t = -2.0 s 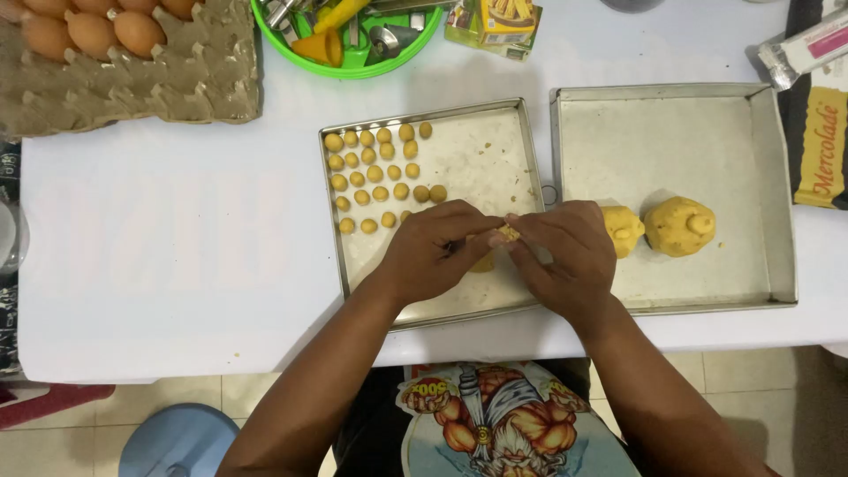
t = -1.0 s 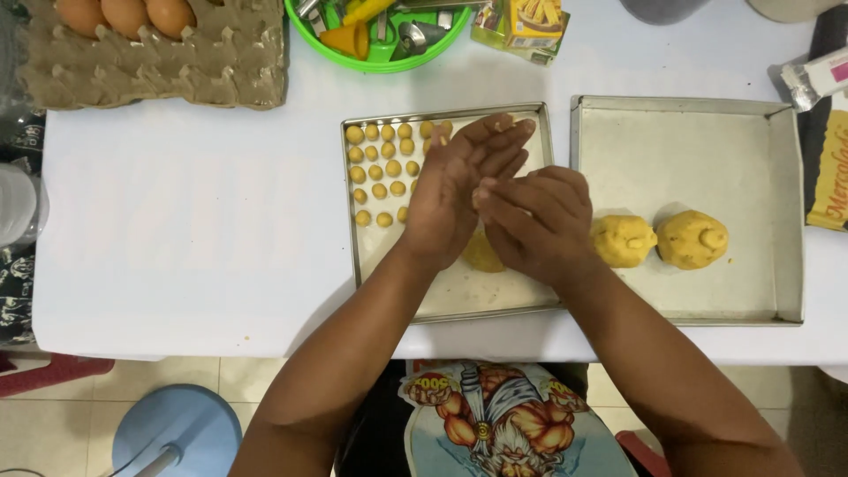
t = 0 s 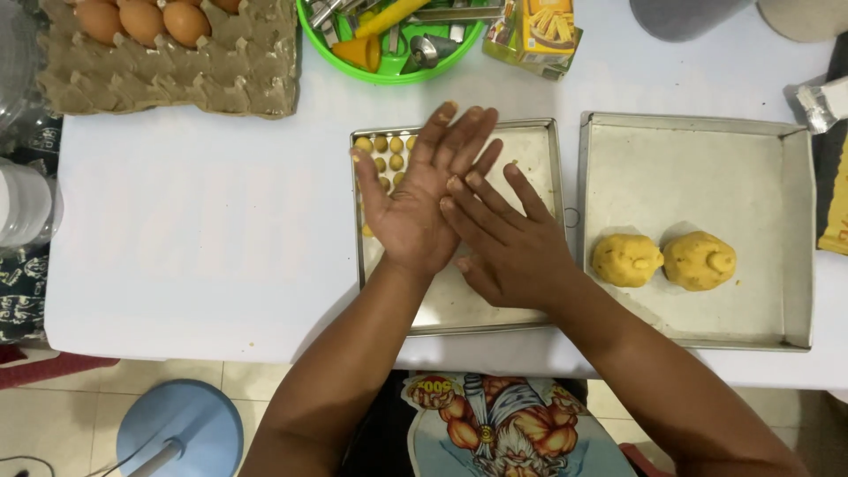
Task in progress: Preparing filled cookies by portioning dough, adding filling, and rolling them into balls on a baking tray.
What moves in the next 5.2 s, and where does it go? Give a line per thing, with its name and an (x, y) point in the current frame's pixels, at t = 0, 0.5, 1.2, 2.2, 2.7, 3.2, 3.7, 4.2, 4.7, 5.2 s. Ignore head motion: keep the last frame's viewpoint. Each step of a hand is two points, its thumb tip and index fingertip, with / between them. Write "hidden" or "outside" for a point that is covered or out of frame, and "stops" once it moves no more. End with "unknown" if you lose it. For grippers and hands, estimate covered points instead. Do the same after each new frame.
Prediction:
small yellow dough ball: hidden hidden (441, 208) (432, 233) (424, 229) (446, 205) (438, 224) (438, 221) stops
left hand: (357, 155)/(452, 108) (332, 164)/(421, 109) (319, 159)/(404, 105) (330, 156)/(409, 111) (339, 156)/(421, 110) (347, 154)/(437, 119) (344, 151)/(428, 108) (362, 147)/(449, 115) (350, 153)/(437, 117) (334, 150)/(419, 110)
right hand: (456, 256)/(444, 202) (456, 263)/(442, 209) (463, 260)/(445, 210) (456, 292)/(429, 260) (452, 291)/(422, 254) (469, 247)/(452, 195) (464, 275)/(438, 237) (453, 300)/(421, 263) (464, 259)/(442, 209) (471, 257)/(448, 213)

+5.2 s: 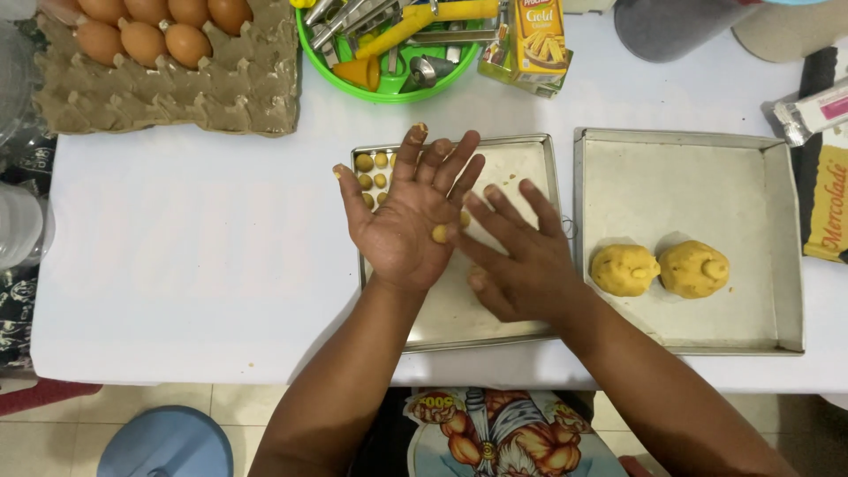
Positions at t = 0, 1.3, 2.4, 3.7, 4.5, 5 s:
small yellow dough ball: (440, 233) (444, 244) (338, 208) (458, 171) stops
left hand: (338, 171)/(421, 133) (361, 190)/(447, 156) (242, 189)/(298, 142) (428, 173)/(463, 164) (374, 188)/(428, 182) (385, 198)/(432, 197)
right hand: (473, 273)/(450, 231) (470, 265)/(445, 219) (546, 230)/(538, 191) (548, 203)/(535, 185) (472, 270)/(478, 268) (461, 297)/(473, 290)

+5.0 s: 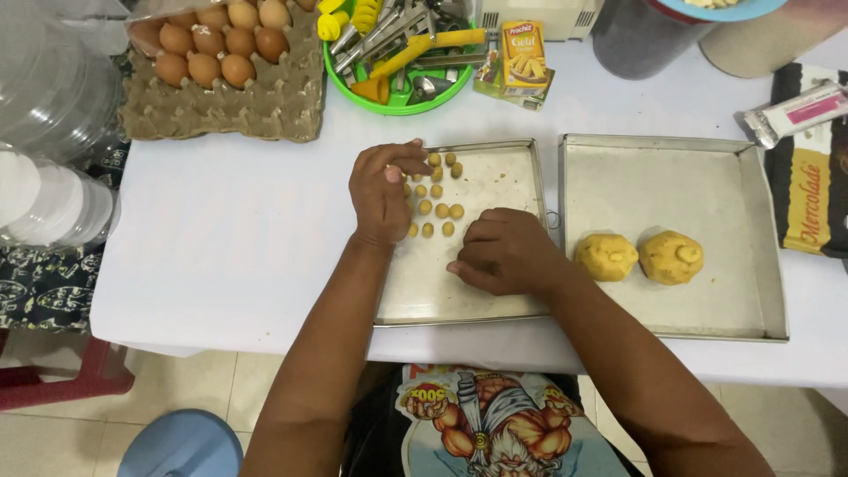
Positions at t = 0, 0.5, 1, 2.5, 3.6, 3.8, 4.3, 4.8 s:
small yellow dough ball: hidden hidden hidden hidden (504, 215) (485, 180) (441, 152) (444, 163)
left hand: (385, 172)/(428, 179) (360, 174)/(422, 175) (320, 176)/(399, 167) (274, 152)/(329, 130) (299, 134)/(347, 128) (320, 130)/(366, 132) (436, 171)/(427, 144) (440, 174)/(436, 156)
right hand: (452, 265)/(464, 262) (453, 255)/(480, 260) (455, 246)/(490, 258) (503, 241)/(492, 226) (507, 231)/(501, 211) (491, 186)/(485, 173) (448, 161)/(449, 149) (456, 168)/(448, 157)

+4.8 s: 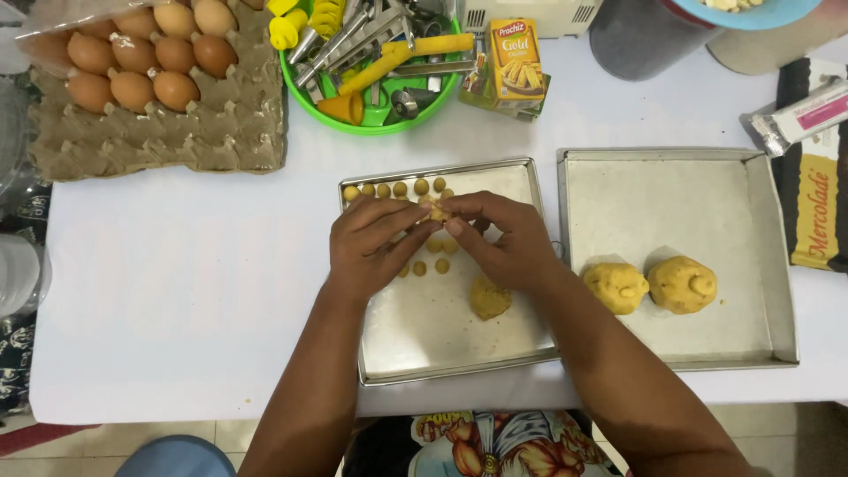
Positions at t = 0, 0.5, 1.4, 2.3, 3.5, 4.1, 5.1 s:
small yellow dough ball: (437, 212) (440, 220) (427, 222) (455, 221) (386, 240) hidden (416, 249)
left hand: (433, 224)/(428, 208) (439, 229)/(439, 223) (430, 227)/(430, 209) (459, 214)/(455, 223) (296, 199)/(363, 135) (291, 200)/(361, 132) (321, 197)/(402, 153)
right hand: (451, 217)/(441, 204) (452, 226)/(445, 218) (451, 246)/(440, 219) (463, 226)/(460, 206) (406, 301)/(387, 265) (409, 300)/(390, 244) (412, 258)/(412, 242)

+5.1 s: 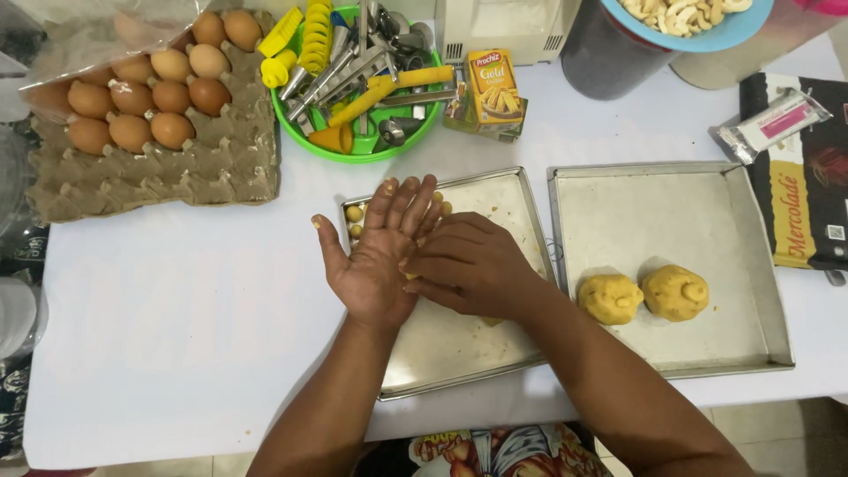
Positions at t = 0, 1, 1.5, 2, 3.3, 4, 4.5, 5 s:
small yellow dough ball: (409, 273) (391, 273) hidden hidden hidden (414, 266) (402, 267) (389, 269)
left hand: (314, 228)/(390, 181) (279, 235)/(337, 174) (280, 237)/(340, 175) (274, 235)/(335, 173) (281, 234)/(341, 175) (288, 230)/(356, 176) (322, 212)/(395, 176) (294, 215)/(359, 172)
right hand: (406, 282)/(404, 267) (411, 320)/(393, 285) (407, 327)/(383, 278) (411, 323)/(387, 265) (403, 321)/(386, 276) (423, 272)/(417, 255) (400, 271)/(391, 264) (409, 302)/(396, 280)

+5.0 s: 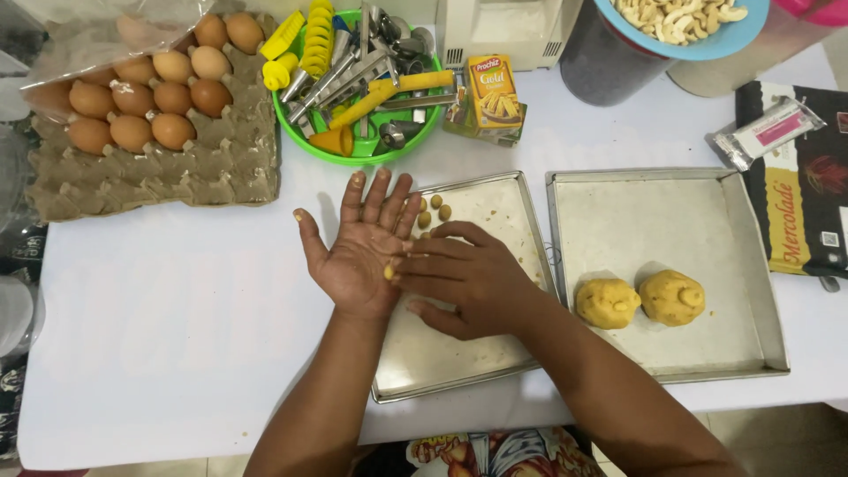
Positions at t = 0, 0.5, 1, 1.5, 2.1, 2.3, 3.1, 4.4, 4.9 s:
small yellow dough ball: (390, 272) hidden hidden hidden (397, 280) (411, 279) hidden hidden hidden
left hand: (296, 218)/(361, 176) (302, 223)/(366, 178) (288, 233)/(353, 179) (295, 231)/(359, 176) (292, 231)/(356, 179) (307, 226)/(382, 178) (348, 230)/(389, 176) (293, 228)/(354, 176) (303, 229)/(368, 181)
right hand: (408, 305)/(396, 283) (394, 320)/(379, 289) (406, 321)/(384, 277) (409, 305)/(384, 275) (416, 317)/(397, 294) (420, 292)/(410, 278) (411, 306)/(387, 283) (405, 334)/(383, 294) (395, 330)/(378, 286)

